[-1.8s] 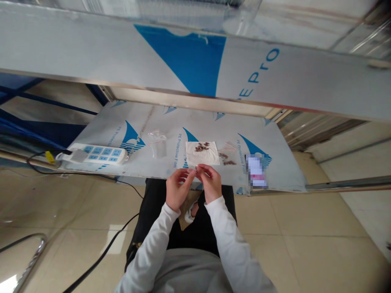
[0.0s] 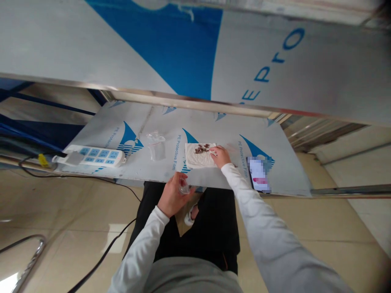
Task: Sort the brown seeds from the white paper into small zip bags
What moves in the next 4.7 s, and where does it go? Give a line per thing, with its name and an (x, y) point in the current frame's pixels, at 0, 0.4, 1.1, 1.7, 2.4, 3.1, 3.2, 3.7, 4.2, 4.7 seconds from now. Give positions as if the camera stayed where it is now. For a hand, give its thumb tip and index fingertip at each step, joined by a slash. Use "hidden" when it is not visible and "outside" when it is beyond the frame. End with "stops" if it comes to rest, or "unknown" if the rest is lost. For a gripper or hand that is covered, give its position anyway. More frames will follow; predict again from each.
small clear zip bag: (185, 187) (185, 193) (184, 191) (181, 180) (190, 183) (184, 189) (183, 188) (179, 185) (181, 184) (184, 179)
pinch of brown seeds: hidden hidden hidden hidden hidden hidden hidden hidden (204, 148) (193, 154)
left hand: (193, 189)/(187, 179) (192, 196)/(187, 186) (191, 193)/(187, 184) (189, 181)/(185, 172) (199, 191)/(193, 170) (176, 183)/(176, 182) (175, 183)/(174, 184) (171, 180)/(171, 181) (173, 175)/(173, 176) (176, 174)/(176, 172)
right hand: (210, 154)/(206, 152) (207, 151)/(205, 152) (200, 151)/(200, 151) (198, 151)/(198, 148) (198, 184)/(195, 183) (207, 153)/(206, 150) (204, 152)/(203, 149) (204, 150)/(202, 149) (205, 149)/(203, 147) (193, 158)/(192, 153)

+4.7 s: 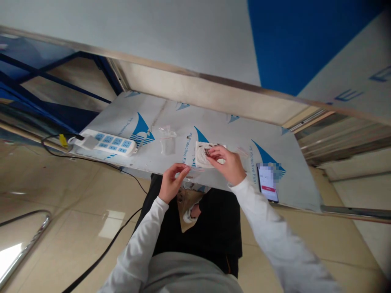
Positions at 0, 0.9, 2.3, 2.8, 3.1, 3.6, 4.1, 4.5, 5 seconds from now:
small clear zip bag: (195, 177) (178, 176) (183, 179) (203, 194) (203, 200) (210, 200) (213, 199) (208, 197) (209, 200)
pinch of brown seeds: (207, 153) (187, 162) (184, 173) hidden hidden hidden hidden hidden hidden
left hand: (189, 170)/(187, 169) (172, 171)/(171, 169) (174, 176)/(173, 174) (198, 185)/(196, 182) (198, 187)/(196, 184) (195, 188)/(195, 184) (199, 192)/(203, 188) (199, 179)/(200, 178) (203, 194)/(204, 193)
right hand: (207, 157)/(206, 152) (180, 161)/(176, 159) (188, 143)/(185, 138) (208, 185)/(204, 181) (210, 195)/(202, 185) (225, 194)/(222, 191) (221, 194)/(218, 199) (213, 186)/(211, 176) (211, 199)/(209, 194)

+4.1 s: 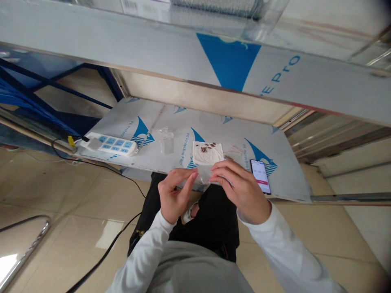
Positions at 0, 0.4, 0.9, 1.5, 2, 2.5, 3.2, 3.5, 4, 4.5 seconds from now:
small clear zip bag: (205, 176) (201, 176) (202, 183) (204, 187) (212, 197) (216, 190) (215, 183) (228, 164) (234, 157) (234, 157)
small clear zip bag: (166, 145) (166, 145) (166, 145) (166, 145) (166, 145) (166, 145) (166, 145) (166, 145) (168, 146) (197, 179)
left hand: (195, 177)/(199, 174) (195, 167)/(196, 167) (199, 181)/(200, 181) (201, 181)/(201, 182) (214, 186)/(210, 188) (216, 184)/(213, 188) (212, 173)/(213, 180) (180, 151)/(181, 153) (174, 154)/(171, 154) (187, 178)/(183, 177)
right hand: (213, 177)/(210, 180) (206, 171)/(205, 165) (206, 184)/(204, 181) (210, 183)/(209, 184) (217, 188)/(217, 192) (220, 186)/(219, 189) (220, 176)/(216, 176) (233, 154)/(231, 153) (233, 150)/(238, 144) (205, 172)/(202, 173)

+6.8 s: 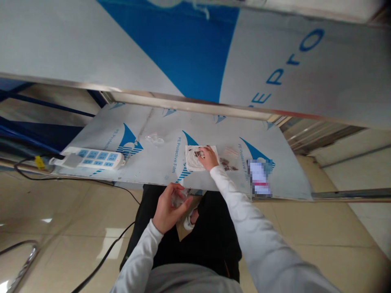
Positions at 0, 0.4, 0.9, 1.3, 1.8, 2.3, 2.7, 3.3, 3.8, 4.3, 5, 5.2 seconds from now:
small clear zip bag: (179, 197) (179, 204) (183, 185) (195, 179) (197, 185) (185, 186) (177, 185) (173, 182) (185, 194) (197, 214) (188, 220) (190, 213)
pinch of brown seeds: (199, 154) (198, 154) (203, 151) (202, 173) (197, 181) hidden hidden hidden hidden hidden hidden hidden
left hand: (190, 199)/(183, 191) (195, 213)/(182, 195) (194, 188)/(187, 178) (205, 184)/(197, 171) (207, 184)/(202, 175) (198, 182)/(188, 175) (189, 181)/(179, 175) (187, 180)/(177, 173) (196, 195)/(189, 178) (188, 192)/(190, 194) (185, 196)/(185, 198) (187, 197)/(187, 198)
right hand: (199, 157)/(198, 153) (198, 156)/(195, 155) (201, 151)/(199, 151) (200, 178)/(195, 176) (197, 181)/(193, 181) (211, 160)/(207, 157) (203, 167)/(202, 166) (191, 155)/(192, 154) (186, 200)/(184, 189) (203, 200)/(197, 195) (196, 200)/(195, 200) (197, 200)/(197, 202)

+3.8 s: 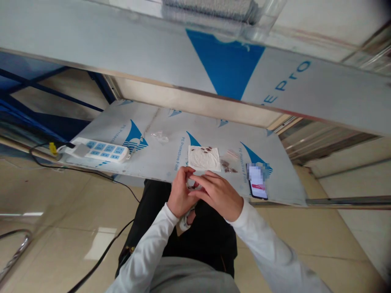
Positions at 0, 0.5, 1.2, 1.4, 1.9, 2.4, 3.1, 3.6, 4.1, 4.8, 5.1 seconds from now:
small clear zip bag: (192, 185) (205, 201) (195, 206) (197, 201) (200, 206) (199, 204) (201, 200) (204, 200) (229, 163) (235, 161) (235, 161)
pinch of brown seeds: hidden hidden hidden hidden (198, 219) (197, 217) hidden hidden (227, 169) (233, 164) (233, 164)
left hand: (199, 189)/(194, 173) (194, 184)/(194, 186) (191, 187)/(190, 190) (193, 188)/(192, 190) (195, 181)/(194, 187) (196, 185)/(195, 187) (197, 189)/(198, 193) (201, 194)/(204, 200) (170, 146)/(169, 148) (164, 143)/(162, 138) (168, 139)/(163, 135)
right hand: (190, 192)/(189, 182) (208, 191)/(202, 187) (201, 191)/(199, 192) (201, 191)/(200, 194) (205, 183)/(200, 186) (203, 184)/(199, 185) (204, 186)/(200, 193) (203, 195)/(203, 199) (234, 160)/(232, 158) (235, 173)/(239, 167) (223, 185)/(223, 178)

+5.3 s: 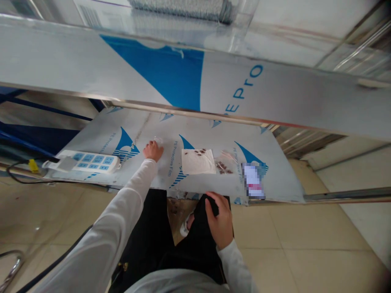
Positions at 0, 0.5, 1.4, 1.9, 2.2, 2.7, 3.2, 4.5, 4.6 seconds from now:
crumpled clear zip bag: (157, 142) (186, 220) (183, 226) (183, 225) (178, 225) (187, 216) (184, 228) (165, 222) (166, 219)
left hand: (163, 147)/(158, 144) (186, 217)/(189, 219) (175, 227)/(174, 227) (173, 225)/(177, 228) (164, 218)/(168, 227) (183, 224)/(183, 222) (181, 230)/(183, 233) (174, 220)/(170, 210) (175, 217)/(172, 207)
right hand: (209, 201)/(207, 193) (186, 213)/(184, 206) (188, 213)/(185, 215) (192, 213)/(187, 213) (190, 216)/(188, 218) (180, 224)/(180, 233) (189, 230)/(178, 229) (202, 153)/(200, 154) (202, 153)/(200, 154)

